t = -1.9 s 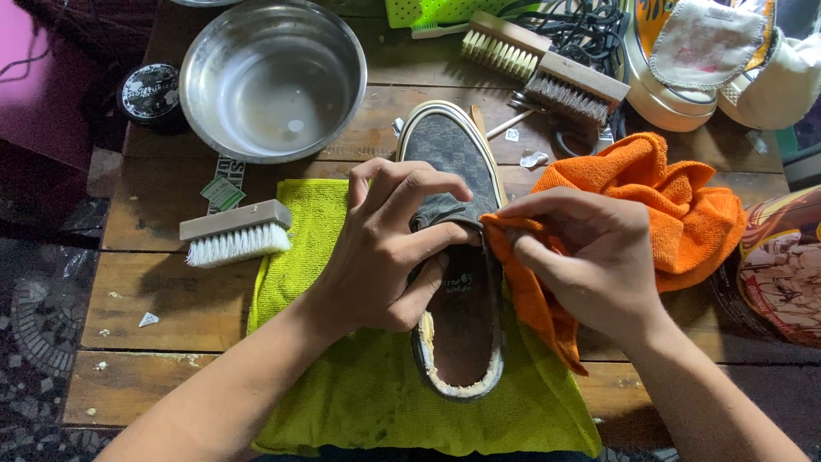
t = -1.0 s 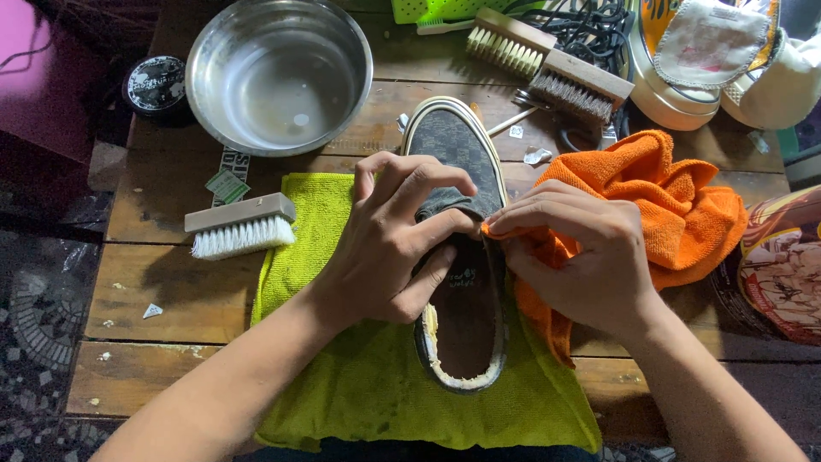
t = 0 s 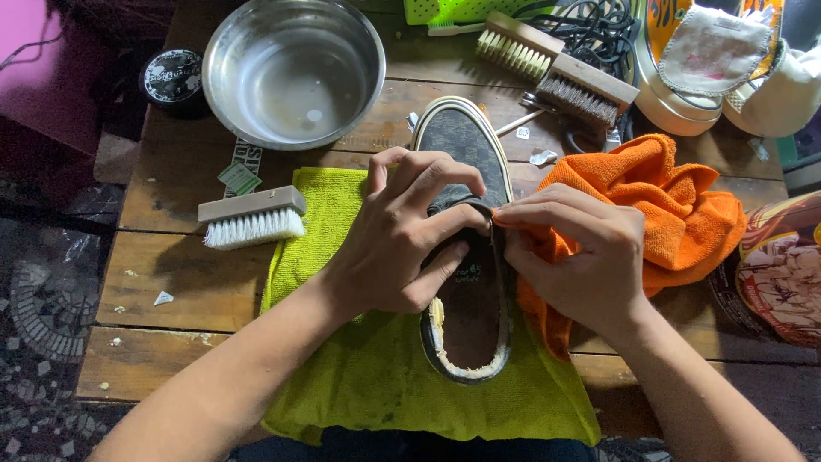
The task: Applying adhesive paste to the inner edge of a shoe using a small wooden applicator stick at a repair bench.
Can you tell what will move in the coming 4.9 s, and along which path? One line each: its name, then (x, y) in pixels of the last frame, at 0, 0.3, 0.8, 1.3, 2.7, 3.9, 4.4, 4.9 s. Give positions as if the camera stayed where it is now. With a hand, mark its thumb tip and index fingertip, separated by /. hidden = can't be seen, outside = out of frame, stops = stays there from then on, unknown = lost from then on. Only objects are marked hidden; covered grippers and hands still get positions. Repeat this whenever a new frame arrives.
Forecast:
dark checkered slip-on shoe: (463, 240) (463, 240) (464, 242) (461, 240) (457, 237) (488, 239) stops
wooden toothbrush: hidden hidden hidden hidden (545, 222) (587, 224) (562, 278) (541, 325)
left hand: (462, 247)/(481, 230) (464, 245)/(480, 234) (434, 235)/(441, 216) (420, 230)/(443, 215) (407, 216)/(427, 206) (423, 262)/(488, 186) (439, 251)/(483, 175) (436, 281)/(489, 164)
right hand: (512, 223)/(497, 223) (513, 264)/(497, 273) (656, 168)/(614, 158) (524, 217)/(516, 199) (531, 219)/(572, 217) (566, 217)/(591, 221) (570, 276)/(549, 274) (552, 347)/(531, 319)

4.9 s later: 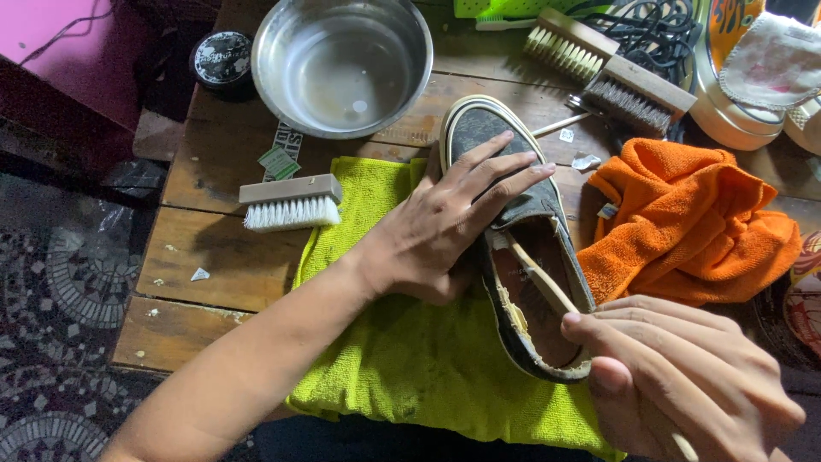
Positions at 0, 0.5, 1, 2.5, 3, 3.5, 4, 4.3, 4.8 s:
wooden toothbrush: (590, 336) (588, 315) (565, 300) (580, 315) (640, 160) (416, 98) (416, 113) (428, 108) (445, 125)
left hand: (468, 280)/(539, 166) (468, 280)/(541, 166) (468, 291)/(536, 168) (463, 286)/(542, 172) (463, 275)/(536, 176) (461, 275)/(522, 178) (466, 274)/(524, 187) (468, 273)/(520, 187) (485, 287)/(510, 204)
right hand: (604, 360)/(577, 329) (580, 303)/(553, 296) (549, 291)/(528, 279) (563, 308)/(542, 298) (791, 185)/(749, 158) (426, 119)/(407, 99) (426, 138)/(402, 114) (434, 122)/(425, 107) (452, 140)/(441, 128)

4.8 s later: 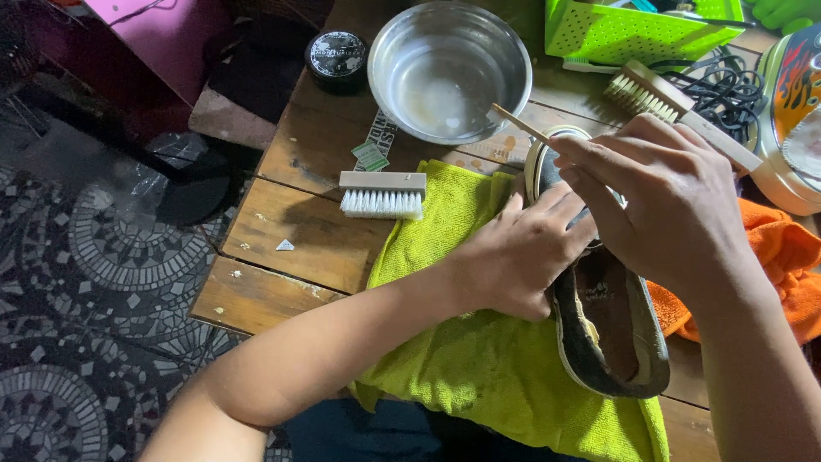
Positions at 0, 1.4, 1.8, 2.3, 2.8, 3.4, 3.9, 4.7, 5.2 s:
wooden toothbrush: (562, 148) (729, 295) (681, 318) (678, 353) (663, 330) (669, 327) (710, 338) (705, 333) (675, 319)
left hand: (547, 303)/(590, 229) (526, 301)/(619, 207) (524, 294)/(625, 212) (531, 295)/(626, 210) (529, 294)/(625, 205) (526, 305)/(623, 196) (536, 294)/(628, 197) (530, 301)/(630, 197) (526, 303)/(627, 203)
right hand: (567, 161)/(555, 149) (819, 310)/(762, 322) (639, 323)/(665, 307) (646, 362)/(658, 336) (630, 337)/(629, 320) (630, 334)/(635, 313) (717, 338)/(689, 332) (691, 326)/(682, 314) (653, 315)/(651, 303)

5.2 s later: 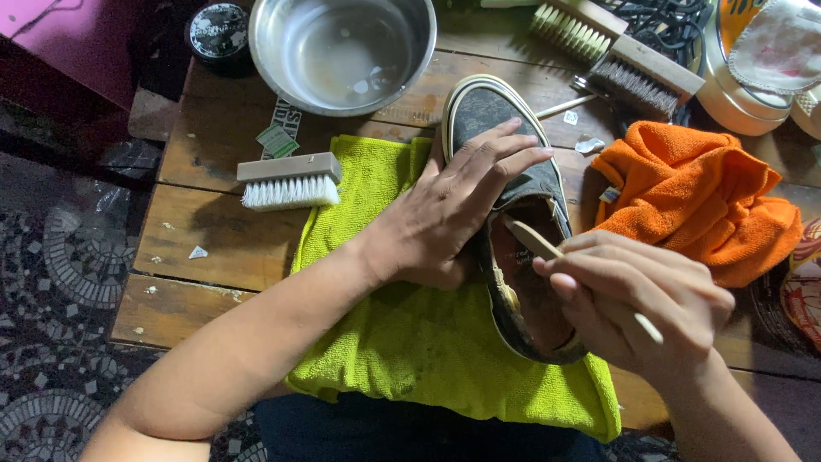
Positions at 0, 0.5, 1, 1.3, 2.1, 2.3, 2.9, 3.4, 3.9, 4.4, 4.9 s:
wooden toothbrush: (579, 277) (607, 302) (613, 285) (618, 283) (626, 254) (605, 264) (639, 249) (602, 236) (575, 285) (556, 295) (567, 313)
left hand: (464, 272)/(538, 151) (470, 277)/(542, 151) (466, 278)/(541, 152) (468, 279)/(543, 152) (465, 259)/(540, 151) (466, 260)/(540, 155) (465, 249)/(556, 161) (465, 257)/(552, 161) (464, 246)/(541, 149) (470, 239)/(532, 143) (464, 245)/(533, 144)
right hand: (555, 276)/(556, 263) (596, 320)/(588, 287) (604, 284)/(578, 269) (616, 284)/(587, 276) (640, 247)/(611, 242) (583, 257)/(553, 266) (655, 242)/(622, 229) (583, 226)/(569, 235) (546, 285)/(553, 279) (525, 289)/(531, 291) (544, 328)/(540, 310)

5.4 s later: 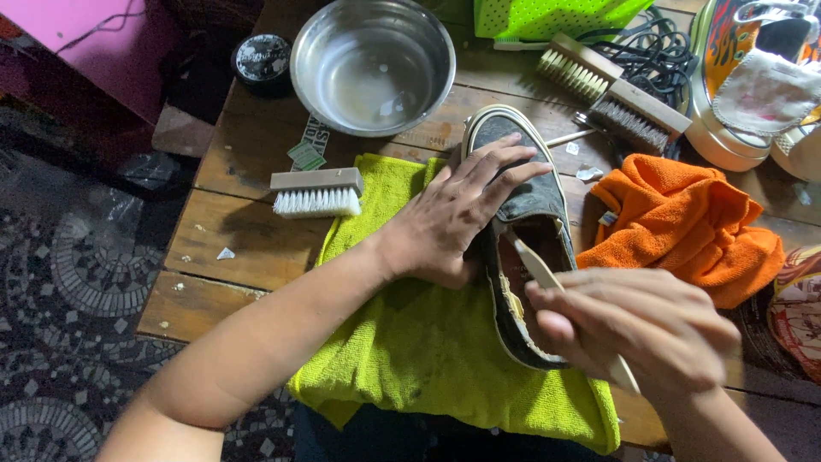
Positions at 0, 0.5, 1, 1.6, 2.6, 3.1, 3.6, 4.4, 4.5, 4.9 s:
wooden toothbrush: (570, 308) (556, 281) (560, 282) (579, 286) (585, 302) (600, 287) (635, 275) (618, 257) (590, 262) (581, 277)
left hand: (470, 257)/(543, 167) (475, 252)/(543, 167) (473, 253)/(541, 166) (473, 253)/(543, 165) (502, 278)/(544, 171) (475, 256)/(543, 168) (483, 262)/(545, 170) (480, 262)/(547, 169) (476, 262)/(548, 168) (481, 272)/(542, 171)
right hand: (533, 319)/(542, 300) (522, 279)/(522, 272) (527, 280)/(525, 274) (555, 280)/(558, 281) (569, 299)/(560, 305) (584, 282)/(561, 292) (653, 271)/(602, 282) (627, 232)/(585, 250) (582, 247)/(550, 263) (549, 275)/(527, 269)

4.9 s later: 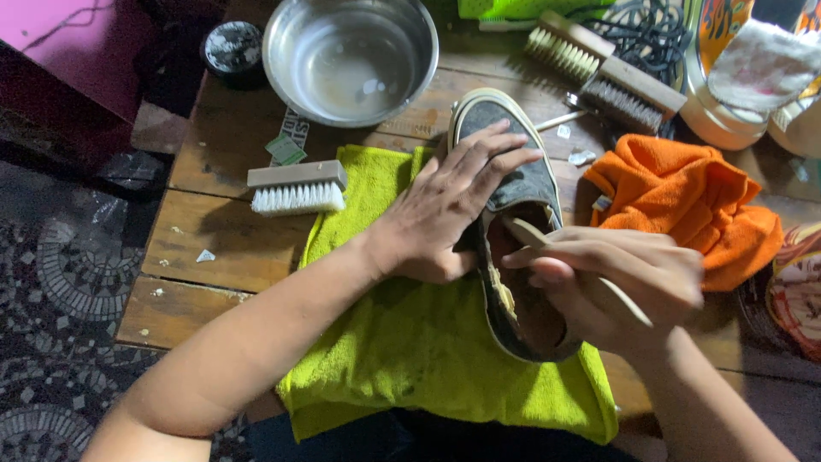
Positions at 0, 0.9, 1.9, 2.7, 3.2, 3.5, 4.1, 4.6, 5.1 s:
wooden toothbrush: (575, 268) (559, 276) (574, 278) (573, 289) (586, 284) (600, 285) (586, 265) (636, 276) (649, 234)
left hand: (472, 262)/(531, 155) (477, 266)/(535, 154) (478, 302)/(534, 158) (472, 271)/(529, 153) (485, 307)/(535, 157) (489, 308)/(533, 156) (467, 236)/(530, 157) (473, 235)/(530, 183) (449, 203)/(472, 190)
right hand: (540, 268)/(517, 261) (525, 273)/(533, 287) (544, 270)/(535, 291) (553, 292)/(543, 301) (556, 277)/(542, 294) (584, 284)/(574, 299) (561, 261)/(554, 281) (661, 298)/(610, 261) (713, 222)/(663, 214)

